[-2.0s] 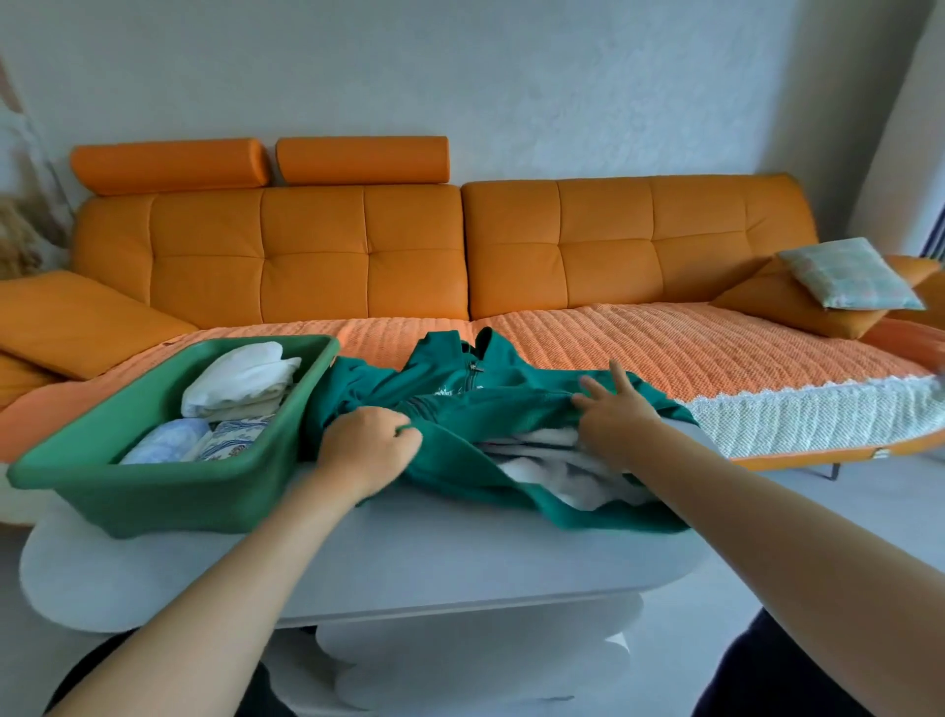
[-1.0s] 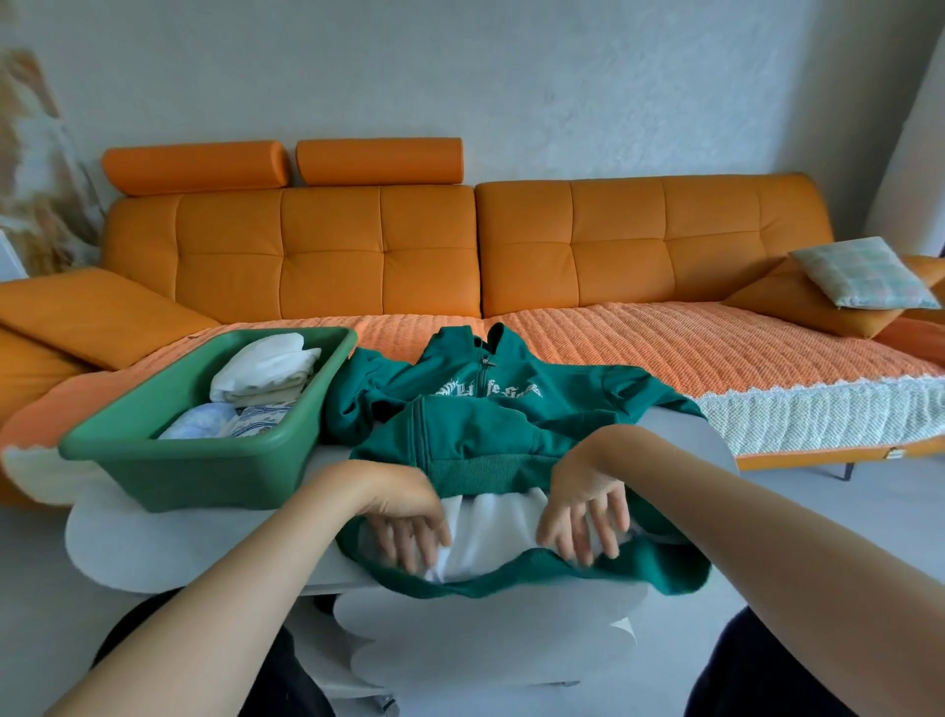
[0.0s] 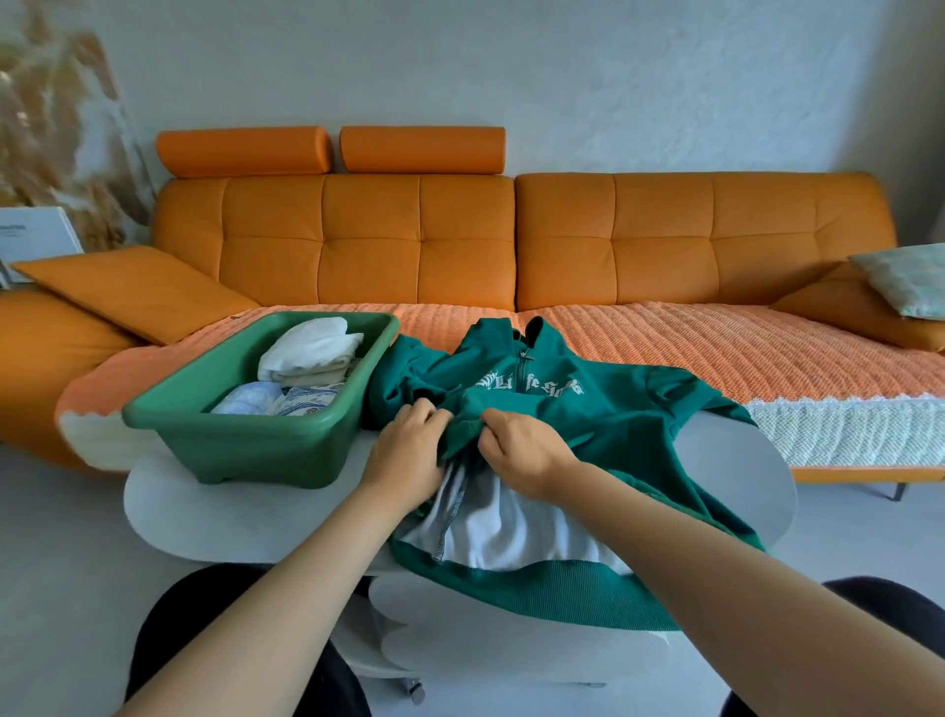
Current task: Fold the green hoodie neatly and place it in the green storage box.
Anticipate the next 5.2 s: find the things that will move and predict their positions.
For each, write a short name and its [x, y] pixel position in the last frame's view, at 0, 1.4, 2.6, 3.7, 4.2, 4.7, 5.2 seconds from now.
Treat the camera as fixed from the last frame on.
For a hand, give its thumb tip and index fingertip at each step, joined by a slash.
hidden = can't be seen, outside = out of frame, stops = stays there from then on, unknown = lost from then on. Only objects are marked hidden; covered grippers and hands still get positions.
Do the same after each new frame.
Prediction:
green zip-up hoodie: [539, 436] [533, 468] [546, 476] [521, 437] [527, 435] [528, 405] [541, 437]
left hand: [442, 453]/[448, 419] [648, 572]/[652, 529] [571, 452]/[554, 424] [448, 361]/[436, 365] [489, 334]/[482, 336] [473, 324]/[486, 315] [512, 360]/[496, 342]
right hand: [481, 431]/[501, 443] [682, 617]/[637, 497] [572, 428]/[573, 394] [507, 375]/[510, 367] [543, 332]/[548, 313] [574, 306]/[581, 324] [589, 391]/[607, 402]

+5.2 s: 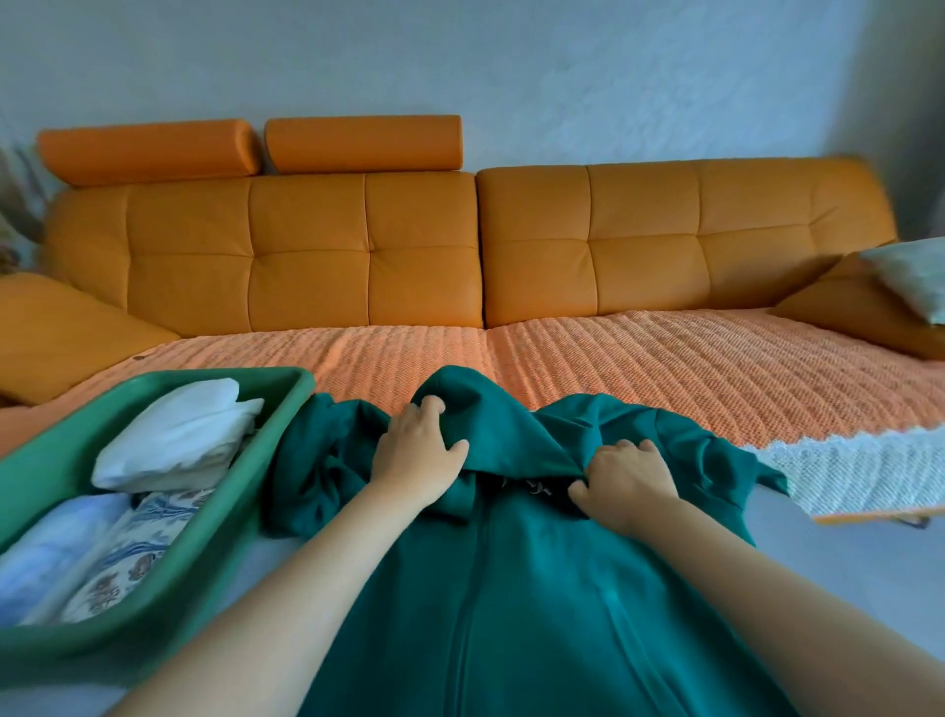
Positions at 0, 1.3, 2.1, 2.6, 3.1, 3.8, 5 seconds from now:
green zip-up hoodie: [509, 547] [503, 591] [511, 563] [504, 570] [511, 581] [508, 553] [504, 532]
left hand: [465, 436]/[443, 408] [500, 508]/[498, 455] [446, 392]/[453, 394] [426, 412]/[456, 410] [523, 555]/[515, 473] [418, 451]/[427, 413] [474, 483]/[495, 441]
right hand: [573, 474]/[597, 484] [523, 508]/[541, 463] [548, 469]/[549, 423] [591, 418]/[571, 405] [545, 514]/[531, 465] [570, 443]/[564, 403] [548, 468]/[508, 422]

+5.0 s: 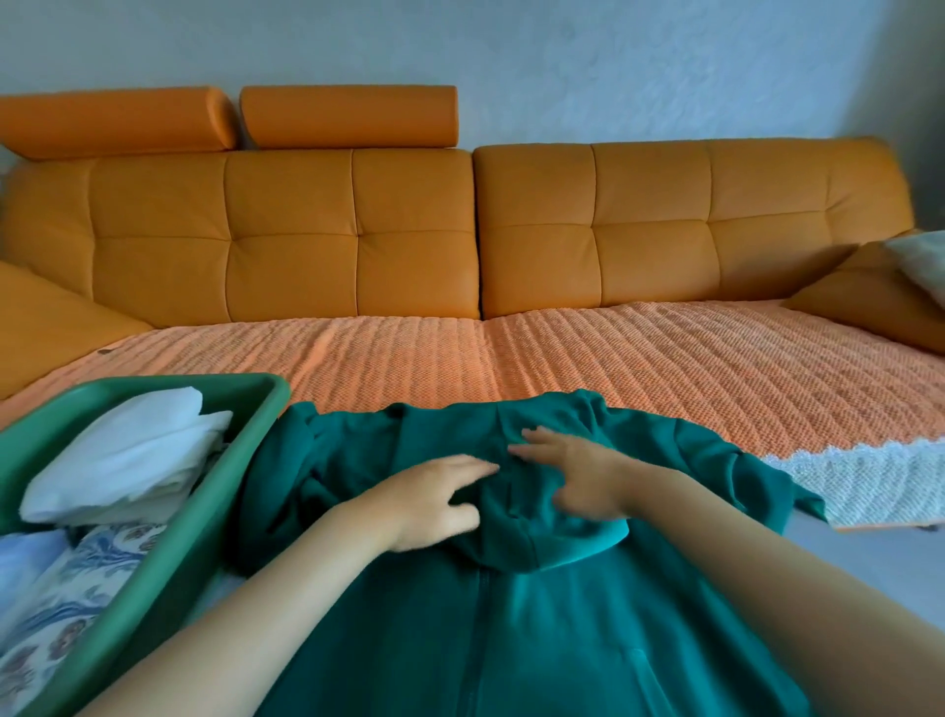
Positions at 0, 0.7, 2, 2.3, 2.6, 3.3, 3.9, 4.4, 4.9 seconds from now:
green zip-up hoodie: [509, 569] [512, 584] [514, 588] [486, 610] [480, 608] [511, 614] [509, 620] [501, 634] [504, 606]
left hand: [475, 514]/[498, 461] [422, 525]/[471, 525] [240, 456]/[278, 397] [277, 474]/[275, 411] [357, 449]/[345, 409] [390, 527]/[430, 484] [350, 487]/[378, 462] [336, 555]/[386, 543] [353, 475]/[379, 449]
right hand: [559, 493]/[513, 438] [581, 525]/[498, 489] [268, 470]/[300, 445] [315, 427]/[304, 432] [411, 377]/[395, 375] [600, 497]/[585, 448] [551, 490]/[495, 463] [456, 497]/[484, 531] [432, 430]/[440, 434]

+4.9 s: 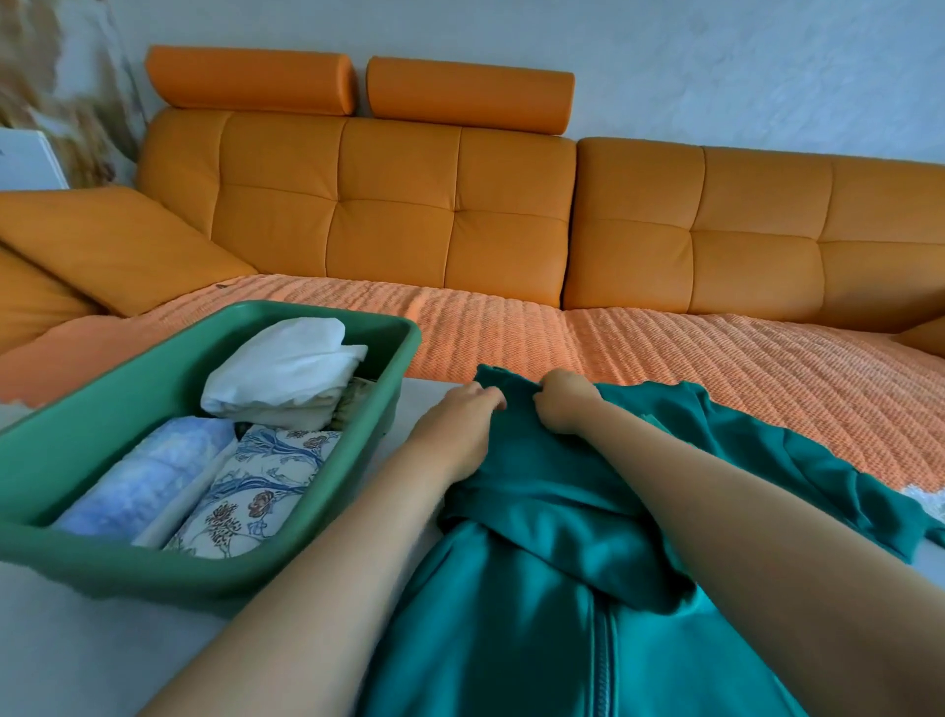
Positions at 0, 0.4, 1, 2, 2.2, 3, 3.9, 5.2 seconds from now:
green zip-up hoodie: [605, 569] [611, 563] [644, 583] [671, 578] [669, 583] [619, 547] [596, 535] [630, 629]
left hand: [477, 421]/[500, 402] [539, 473]/[499, 415] [635, 478]/[668, 456] [668, 425]/[665, 416] [688, 478]/[656, 433] [523, 377]/[543, 377] [504, 364]/[511, 364] [460, 510]/[468, 453]
right hand: [543, 396]/[548, 401] [563, 402]/[561, 383] [768, 486]/[771, 503] [776, 463]/[781, 476] [807, 444]/[812, 431] [629, 422]/[609, 399] [592, 399]/[579, 386] [531, 549]/[507, 478]

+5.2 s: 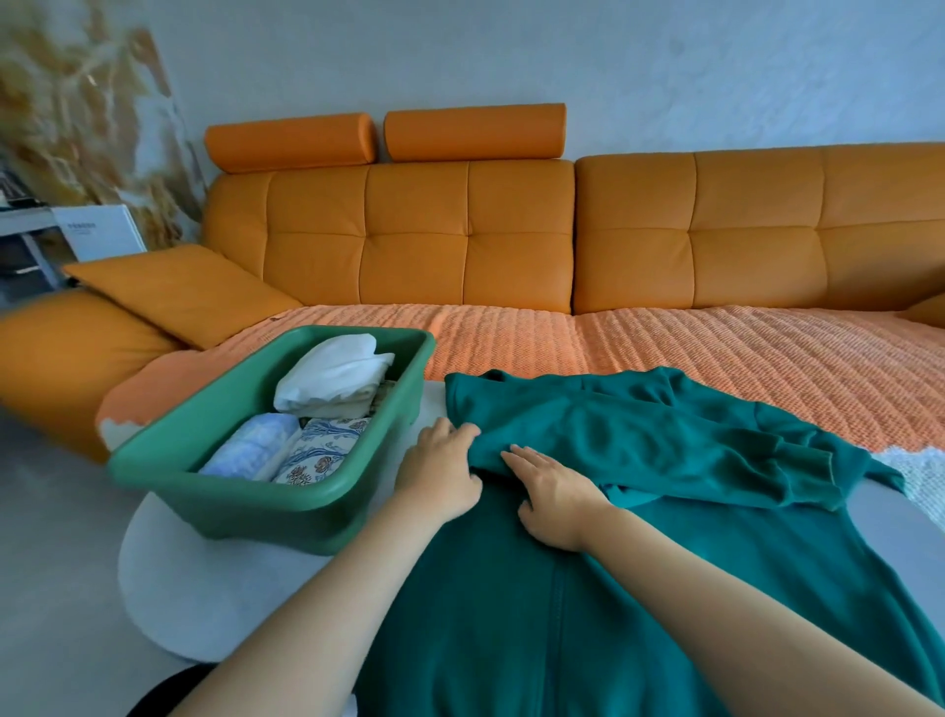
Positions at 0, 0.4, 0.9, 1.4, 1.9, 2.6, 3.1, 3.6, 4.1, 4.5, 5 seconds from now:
green zip-up hoodie: [605, 554] [601, 542] [632, 541] [661, 526] [639, 511] [651, 498] [682, 502] [640, 515] [652, 509] [665, 507] [654, 511]
left hand: [469, 470]/[473, 428] [449, 466]/[477, 460] [616, 433]/[627, 420] [709, 428]/[693, 422] [862, 482]/[822, 438] [867, 475]/[855, 489] [696, 345]/[676, 326] [650, 370]/[631, 347] [737, 415]/[731, 372] [737, 386]/[724, 385] [606, 389]/[624, 401]
right hand: [525, 498]/[506, 447] [566, 480]/[533, 439] [685, 447]/[670, 422] [809, 443]/[780, 426] [874, 458]/[840, 433] [893, 418]/[882, 412] [777, 417]/[714, 388] [707, 450]/[677, 401] [777, 387]/[766, 377] [790, 386]/[781, 391] [745, 431]/[737, 431]

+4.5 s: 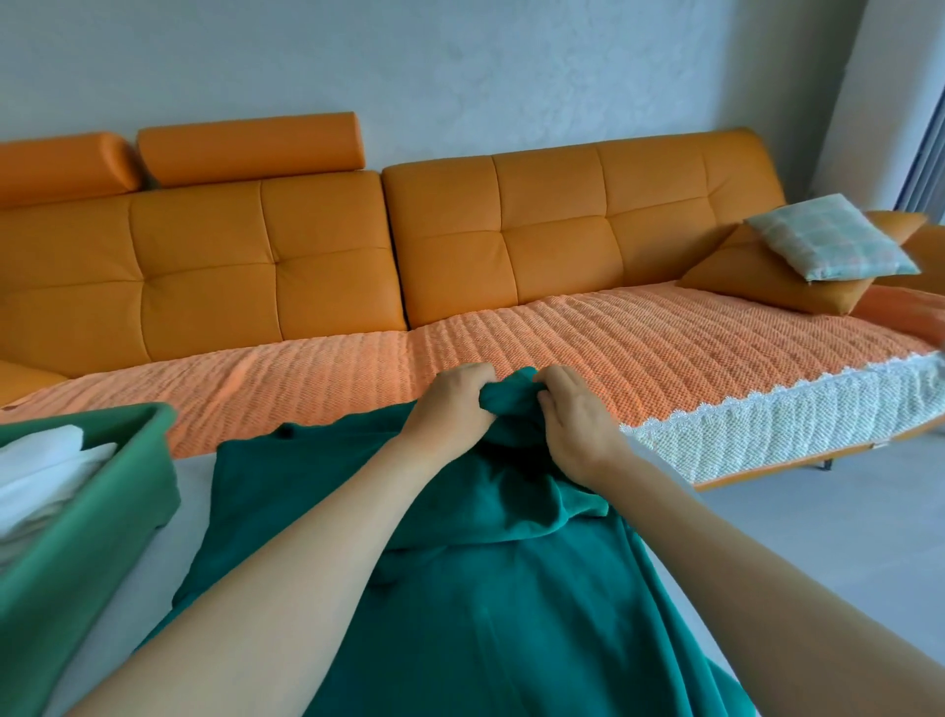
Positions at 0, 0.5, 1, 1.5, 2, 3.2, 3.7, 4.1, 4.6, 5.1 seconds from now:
green zip-up hoodie: [443, 562] [435, 569] [401, 606] [413, 606] [417, 578] [401, 581] [400, 581] [407, 591] [416, 596] [405, 616]
left hand: [501, 402]/[486, 405] [370, 437]/[390, 446] [278, 454]/[328, 454] [387, 469]/[393, 469] [363, 452]/[377, 460] [268, 465]/[256, 464] [331, 522]/[324, 477] [337, 524]/[353, 483] [276, 556]/[342, 493] [278, 552]/[302, 519]
right hand: [545, 394]/[538, 401] [517, 449]/[506, 452] [491, 466]/[475, 473] [477, 438]/[469, 450] [477, 407]/[469, 409] [381, 480]/[374, 445] [382, 489]/[387, 449] [455, 518]/[457, 462] [540, 497]/[507, 463] [463, 526]/[453, 502]

